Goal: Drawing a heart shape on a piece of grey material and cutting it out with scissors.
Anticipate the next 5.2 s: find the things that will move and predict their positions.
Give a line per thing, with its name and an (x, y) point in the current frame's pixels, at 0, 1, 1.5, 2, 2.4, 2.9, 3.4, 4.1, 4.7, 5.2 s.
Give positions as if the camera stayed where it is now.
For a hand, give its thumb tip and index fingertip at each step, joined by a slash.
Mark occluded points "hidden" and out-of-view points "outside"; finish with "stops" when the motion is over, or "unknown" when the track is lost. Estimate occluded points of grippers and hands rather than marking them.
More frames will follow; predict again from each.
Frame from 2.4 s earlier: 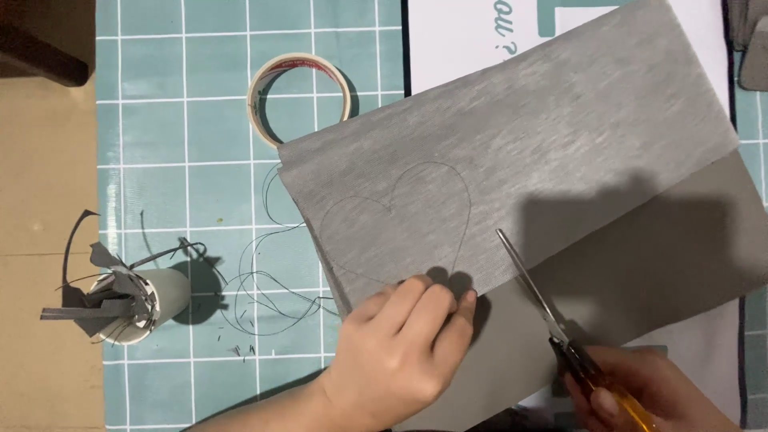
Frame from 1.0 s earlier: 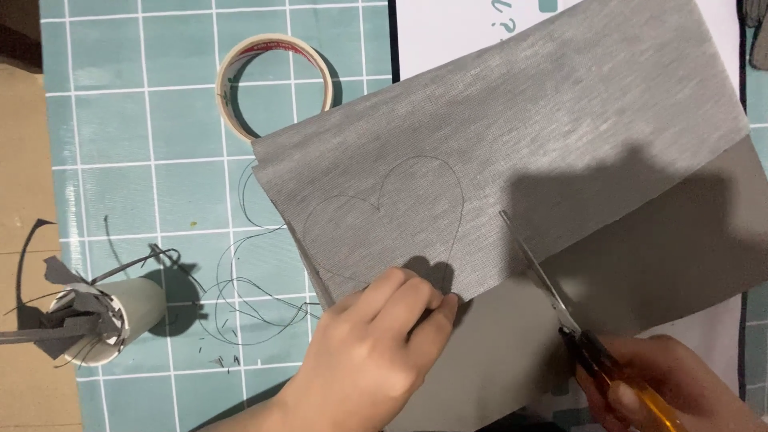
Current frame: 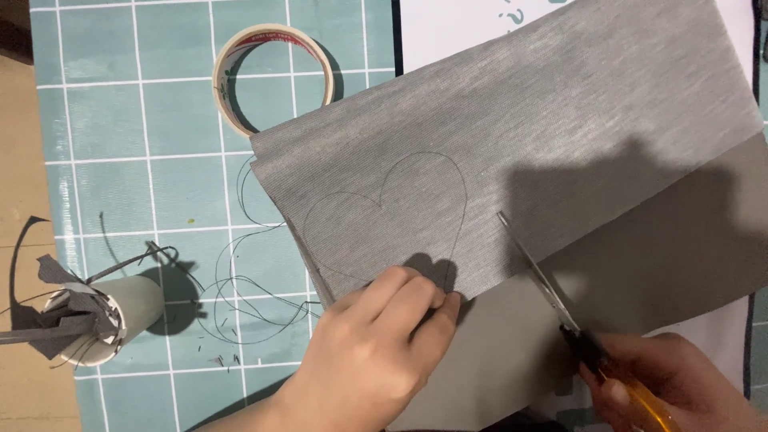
orange-handled scissors: (572, 330) (565, 326) (564, 296) (555, 290) (554, 286) (555, 266) (533, 236) (611, 171) (546, 81) (542, 92)
left hand: (448, 288)/(429, 317) (445, 295)/(462, 272) (459, 305)/(474, 289) (459, 300)/(468, 286) (456, 296)/(466, 285) (455, 310)/(478, 294) (464, 296)/(477, 294) (461, 305)/(470, 307) (464, 295)/(450, 313) (454, 288)/(441, 318)
right hand: (597, 385)/(613, 402) (597, 372)/(612, 414) (585, 328)/(604, 390) (568, 332)/(592, 374) (560, 324)/(592, 365) (579, 295)/(572, 354) (551, 267)/(581, 311) (673, 180)/(643, 224) (611, 83)/(619, 77) (611, 80)/(618, 77)

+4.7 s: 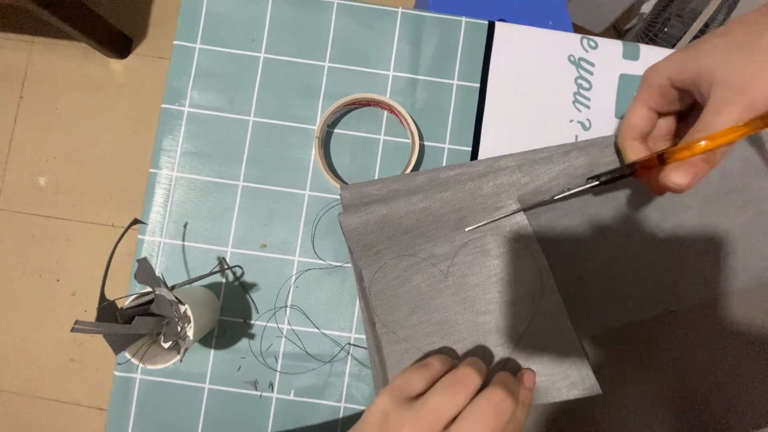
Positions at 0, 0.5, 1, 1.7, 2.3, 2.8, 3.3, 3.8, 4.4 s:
orange-handled scissors: (606, 179) (598, 185) (605, 186) (576, 199) (539, 213) (512, 224) (483, 229) (481, 230) (568, 259)
grey fabric piece with heart outline: (456, 300) (452, 299) (457, 297) (454, 301) (459, 304) (471, 309) (468, 307) (474, 314) (501, 331)
left hand: (529, 370)/(513, 384) (520, 361)/(503, 387) (519, 358)/(515, 373) (512, 366)/(518, 367) (519, 382)/(525, 373) (531, 382)/(543, 382) (530, 391)/(542, 381) (544, 400)/(545, 390) (535, 419)/(547, 410)
right hand: (669, 195)/(675, 190) (668, 191)/(673, 189) (681, 194)/(692, 172) (647, 211)/(661, 191) (599, 231)/(623, 197) (564, 238)/(605, 205) (523, 253)/(581, 218) (510, 255)/(560, 232) (605, 307)/(671, 302)

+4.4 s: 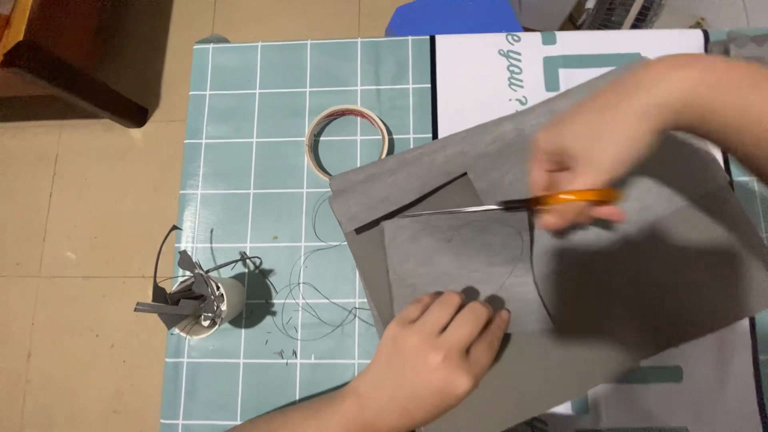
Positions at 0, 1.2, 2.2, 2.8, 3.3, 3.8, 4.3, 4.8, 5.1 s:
orange-handled scissors: (514, 205) (732, 295) outside outside (535, 269) (554, 264) stops
grey fabric piece with heart outline: (458, 262) (480, 280) (556, 225) (528, 192) (454, 160) (454, 160) (452, 156) (447, 157) (457, 165)
left hand: (494, 324)/(502, 316) (436, 271)/(433, 258) (557, 260)/(531, 214) (529, 230)/(515, 209) (491, 216)/(468, 188) (492, 222)/(471, 202) (490, 220)/(465, 195) (487, 220)/(454, 190) (497, 224)/(468, 192)
right hand: (548, 237)/(597, 221) (733, 341)/(733, 316) (621, 206)/(671, 190) (647, 203)/(666, 182) (532, 335)/(536, 319) (577, 327)/(554, 318) (563, 310)/(565, 322) stops

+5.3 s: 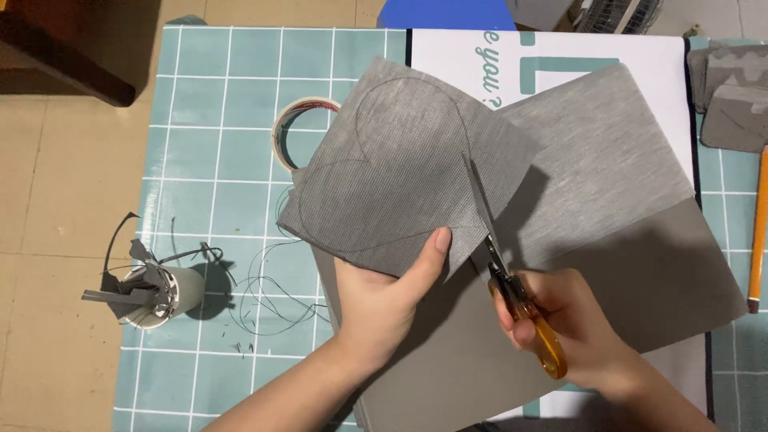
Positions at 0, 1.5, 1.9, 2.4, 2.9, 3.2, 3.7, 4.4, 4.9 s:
orange-handled scissors: (502, 271) (517, 282) (513, 277) (520, 273) (530, 266) (547, 269) (544, 258) (572, 280) (584, 295)
grey fabric piece with heart outline: (406, 174) (427, 197) (424, 196) (432, 196) (442, 202) (461, 209) (461, 196) (484, 232) (483, 233)
left hand: (443, 235)/(418, 201) (442, 241)/(425, 209) (446, 240)/(433, 215) (450, 245)/(437, 214) (457, 250)/(447, 229) (468, 260)/(462, 242) (463, 251)/(448, 216) (484, 268)/(470, 239) (480, 267)/(466, 231)
right hand: (518, 328)/(515, 334) (532, 345)/(506, 346) (521, 332)/(503, 342) (527, 330)/(507, 341) (532, 324)/(515, 338) (562, 324)/(521, 336) (549, 316)/(526, 338) (579, 346)/(538, 355) (575, 348)/(572, 376)

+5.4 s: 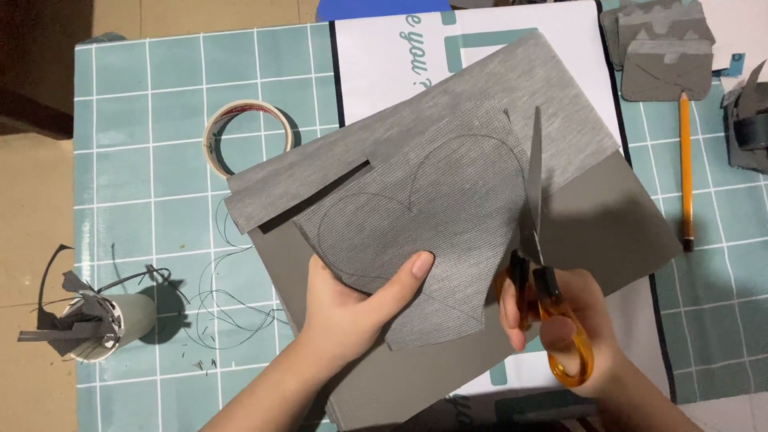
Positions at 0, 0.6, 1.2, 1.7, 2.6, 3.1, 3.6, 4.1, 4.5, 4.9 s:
orange-handled scissors: (534, 258) (532, 255) (536, 265) (540, 273) (520, 289) (530, 298) (555, 322) (530, 258) (488, 307) (482, 313)
grey fabric piece with heart outline: (426, 228) (412, 216) (411, 217) (406, 219) (400, 253) (393, 262) (388, 277) (412, 159) (355, 192) (338, 220)
left hand: (422, 258)/(413, 226) (409, 249)/(397, 219) (405, 246)/(396, 226) (393, 248)/(384, 217) (375, 229)/(370, 207) (377, 232)/(377, 205) (381, 244)/(383, 218) (362, 301)/(351, 268) (387, 236)/(388, 215) (411, 264)/(400, 265)
right hand: (563, 329)/(508, 333) (553, 318)/(528, 340) (556, 322)/(545, 357) (548, 323)/(556, 358) (534, 346)/(517, 358) (530, 343)/(552, 367) (567, 370)/(592, 371) (539, 305)/(534, 364) (489, 357)/(506, 393) (492, 387)/(466, 384)

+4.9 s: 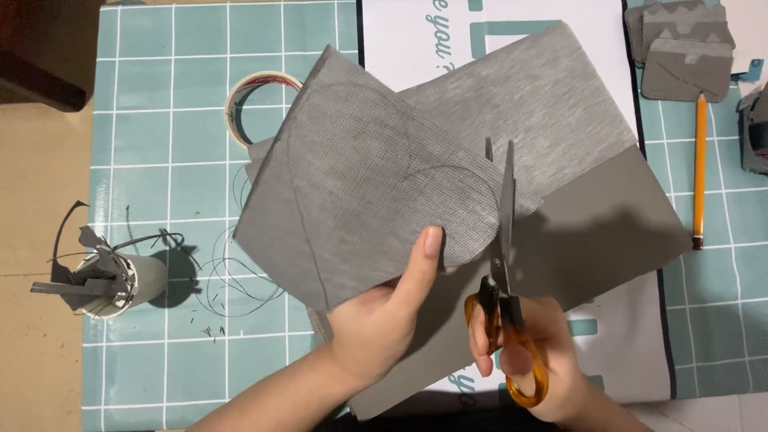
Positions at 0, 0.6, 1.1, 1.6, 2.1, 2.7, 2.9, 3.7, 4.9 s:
orange-handled scissors: (503, 286) (502, 281) (508, 287) (507, 286) (504, 286) (516, 293) (518, 294) (512, 295) (523, 312)
grey fabric piece with heart outline: (366, 186) (362, 179) (363, 175) (362, 180) (353, 176) (362, 174) (365, 171) (379, 190) (386, 189)
left hand: (435, 234)/(424, 234) (430, 232)/(415, 214) (431, 233)/(403, 210) (436, 243)/(419, 223) (433, 245)/(414, 217) (428, 240)/(400, 204) (425, 236)/(388, 194) (430, 230)/(413, 200) (428, 232)/(397, 187)
right hand: (515, 352)/(481, 358) (497, 318)/(495, 355) (506, 334)/(500, 360) (531, 357)/(497, 353) (501, 322)/(494, 359) (500, 332)/(520, 366) (512, 340)/(532, 368) (504, 342)/(515, 364) (532, 365)/(543, 374)

